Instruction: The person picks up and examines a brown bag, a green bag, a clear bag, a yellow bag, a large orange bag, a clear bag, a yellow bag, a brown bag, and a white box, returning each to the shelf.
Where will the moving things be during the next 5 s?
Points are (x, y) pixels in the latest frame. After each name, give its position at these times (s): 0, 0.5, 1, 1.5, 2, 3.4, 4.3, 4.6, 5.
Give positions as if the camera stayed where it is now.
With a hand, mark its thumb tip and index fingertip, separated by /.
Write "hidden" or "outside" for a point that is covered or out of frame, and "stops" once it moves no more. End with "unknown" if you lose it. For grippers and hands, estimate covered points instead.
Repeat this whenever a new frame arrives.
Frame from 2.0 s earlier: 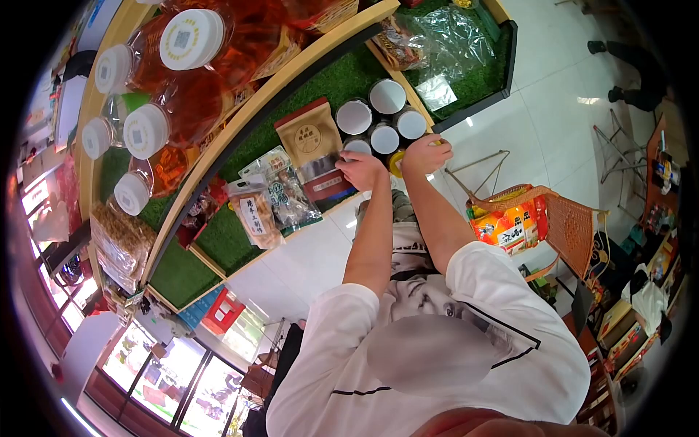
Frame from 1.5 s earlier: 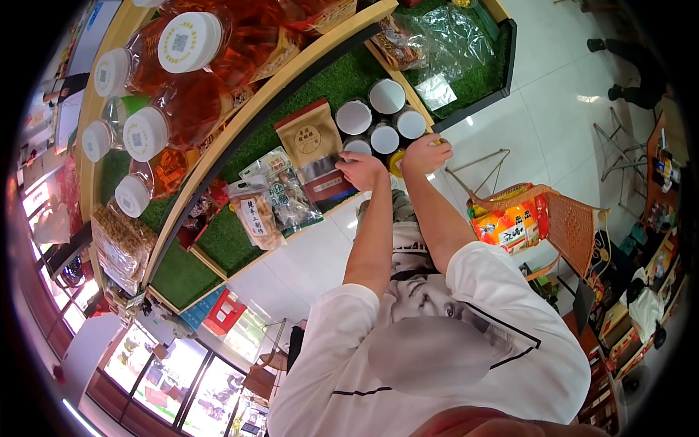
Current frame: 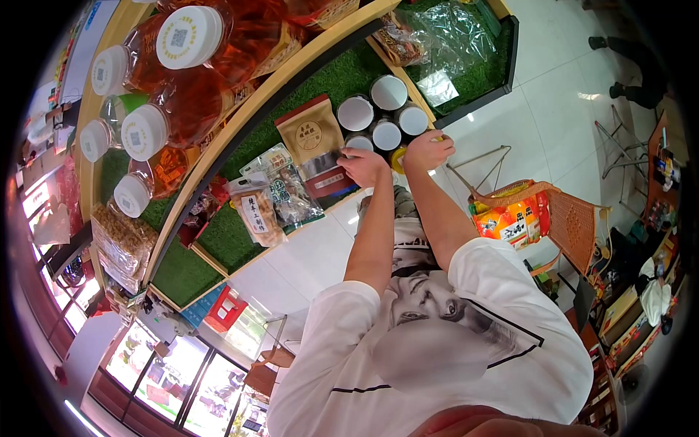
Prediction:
left hand: (345, 149)/(348, 159) (352, 148)/(353, 157) (350, 149)/(349, 157) (356, 170)/(352, 175) (350, 189)/(346, 186) (269, 249)/(269, 244) (256, 238)/(263, 234) (253, 244)/(255, 237) (253, 246)/(257, 242)
right hand: (439, 131)/(443, 138) (444, 134)/(449, 140) (448, 140)/(454, 146) (389, 203)/(420, 182) (377, 234)/(390, 221) (332, 250)/(339, 249) (275, 236)/(280, 227) (266, 244)/(275, 234) (267, 236)/(278, 225)

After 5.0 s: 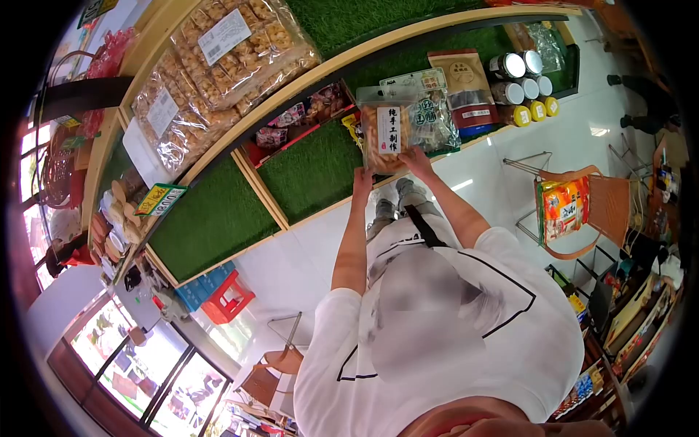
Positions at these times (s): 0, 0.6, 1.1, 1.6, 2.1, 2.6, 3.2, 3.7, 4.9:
clear bag of orange snacks with white label: (388, 131) (387, 130) (399, 143) (351, 200) (288, 277) (244, 286) (197, 265) (170, 268) (167, 264)
left hand: (373, 168)/(369, 169) (379, 150)/(368, 153) (388, 170)/(388, 167) (352, 235)/(343, 225) (298, 304)/(296, 294) (253, 305)/(254, 299) (205, 287)/(202, 283) (172, 287)/(166, 286) (225, 291)/(223, 284)
right hand: (400, 156)/(408, 150) (407, 152)/(409, 142) (419, 167)/(413, 155) (375, 229)/(367, 207) (309, 294)/(299, 278) (254, 297)/(250, 282) (207, 277)/(205, 267) (177, 277)/(177, 266) (272, 315)/(277, 311)

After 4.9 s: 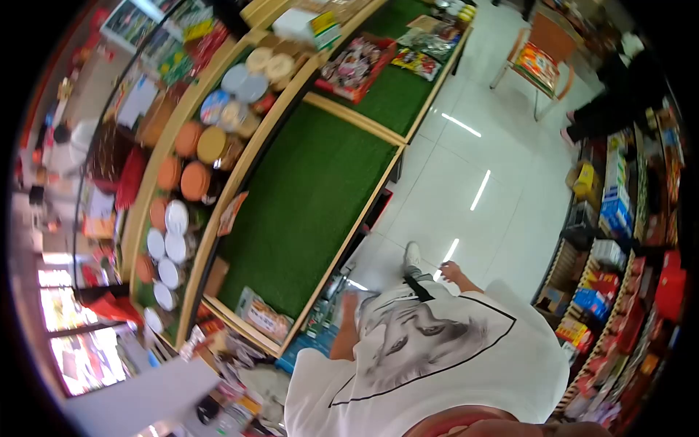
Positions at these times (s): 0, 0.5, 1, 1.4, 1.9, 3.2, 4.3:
yellow snack bag with red fruit picture: (416, 63) (416, 63) (416, 63) (416, 63) (413, 53) (403, 122) (299, 261)
left hand: (360, 293)/(353, 291) (430, 195)/(427, 190) (417, 155)/(418, 163) (408, 117)/(409, 124) (413, 79)/(412, 83) (414, 140)/(397, 144) (320, 266)/(314, 272)
right hand: (439, 267)/(440, 264) (464, 282)/(464, 280) (478, 201)/(476, 202) (452, 123)/(453, 125) (427, 54)/(428, 45) (413, 128)/(409, 134) (312, 257)/(309, 255)

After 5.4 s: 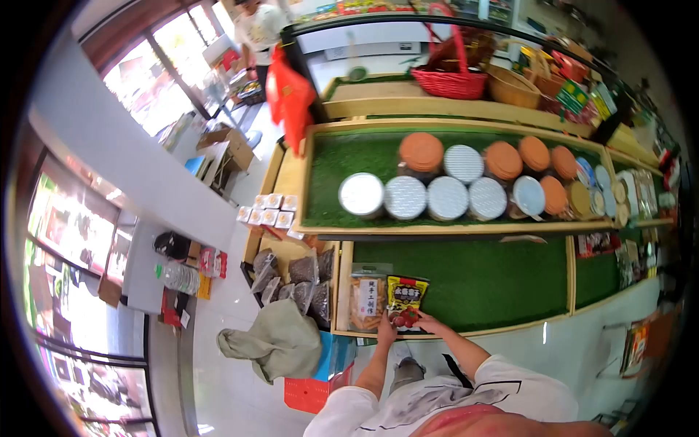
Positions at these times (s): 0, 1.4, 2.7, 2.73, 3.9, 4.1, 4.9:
clear snack bag with green print and cream header: (625, 265) (625, 265) (625, 265) (625, 265) (636, 263) (637, 268) (640, 282)
left hand: (394, 325)/(388, 309) (564, 341)/(559, 343) (619, 316)/(617, 315) (620, 314)/(618, 314) (635, 271)/(635, 271) (639, 276)/(638, 271) (640, 290)/(635, 288)
right hand: (412, 323)/(411, 309) (549, 405)/(544, 406) (607, 358)/(604, 364) (608, 357)/(605, 363) (641, 285)/(636, 290) (643, 273)/(637, 277) (647, 280)/(644, 274)

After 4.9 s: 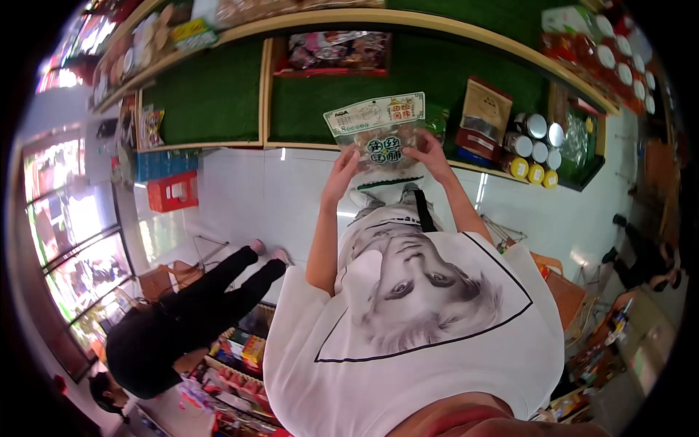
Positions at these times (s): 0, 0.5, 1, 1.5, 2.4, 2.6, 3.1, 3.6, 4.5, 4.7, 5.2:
clear snack bag with green print and cream header: (382, 143) (271, 180) (215, 235) (205, 277) (167, 222) (159, 195) (162, 140) (163, 118) stops
left hand: (355, 155)/(358, 145) (245, 206)/(250, 193) (206, 266)/(207, 257) (210, 299)/(213, 293) (162, 240)/(167, 236) (154, 212)/(158, 210) (150, 157)/(152, 152) (153, 133)/(150, 125) (174, 171)/(177, 170) (184, 170)/(189, 168) (214, 222)/(221, 219)
right hand: (406, 150)/(410, 132) (273, 175)/(273, 162) (204, 227)/(204, 222) (188, 268)/(191, 267) (154, 214)/(158, 213) (149, 185)/(153, 185) (161, 143)/(167, 136) (160, 129)/(166, 122) (199, 236)/(202, 237) (200, 239)/(204, 239) (211, 272)/(215, 269)

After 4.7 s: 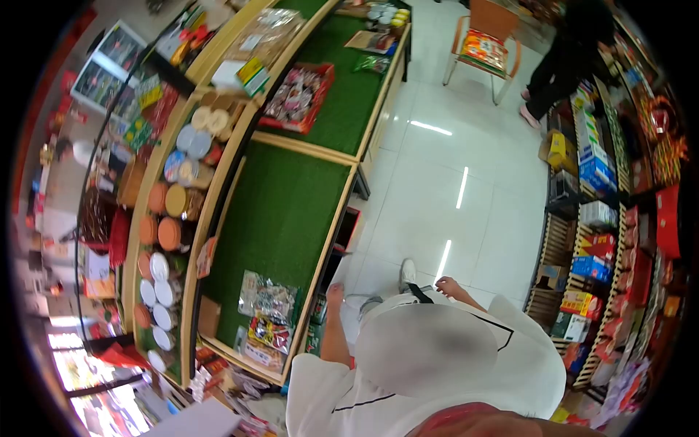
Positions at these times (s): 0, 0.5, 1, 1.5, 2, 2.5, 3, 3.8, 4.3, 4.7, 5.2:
green snack bag: (371, 64) (371, 64) (371, 64) (371, 64) (371, 64) (370, 63) (368, 68) (397, 43) (408, 37) stops
left hand: (341, 287)/(342, 285) (418, 234)/(417, 230) (376, 201)/(376, 206) (384, 160)/(384, 163) (386, 113)/(387, 118) (371, 59)/(371, 65) (367, 60)/(365, 68) (395, 34)/(390, 40) (407, 27)/(401, 31) stops
right hand: (436, 283)/(437, 282) (481, 278)/(478, 279) (462, 207)/(462, 210) (460, 190)/(460, 191) (463, 124)/(462, 129) (418, 54)/(418, 60) (375, 56)/(375, 57) (405, 29)/(399, 35) (416, 25)/(410, 28) stops

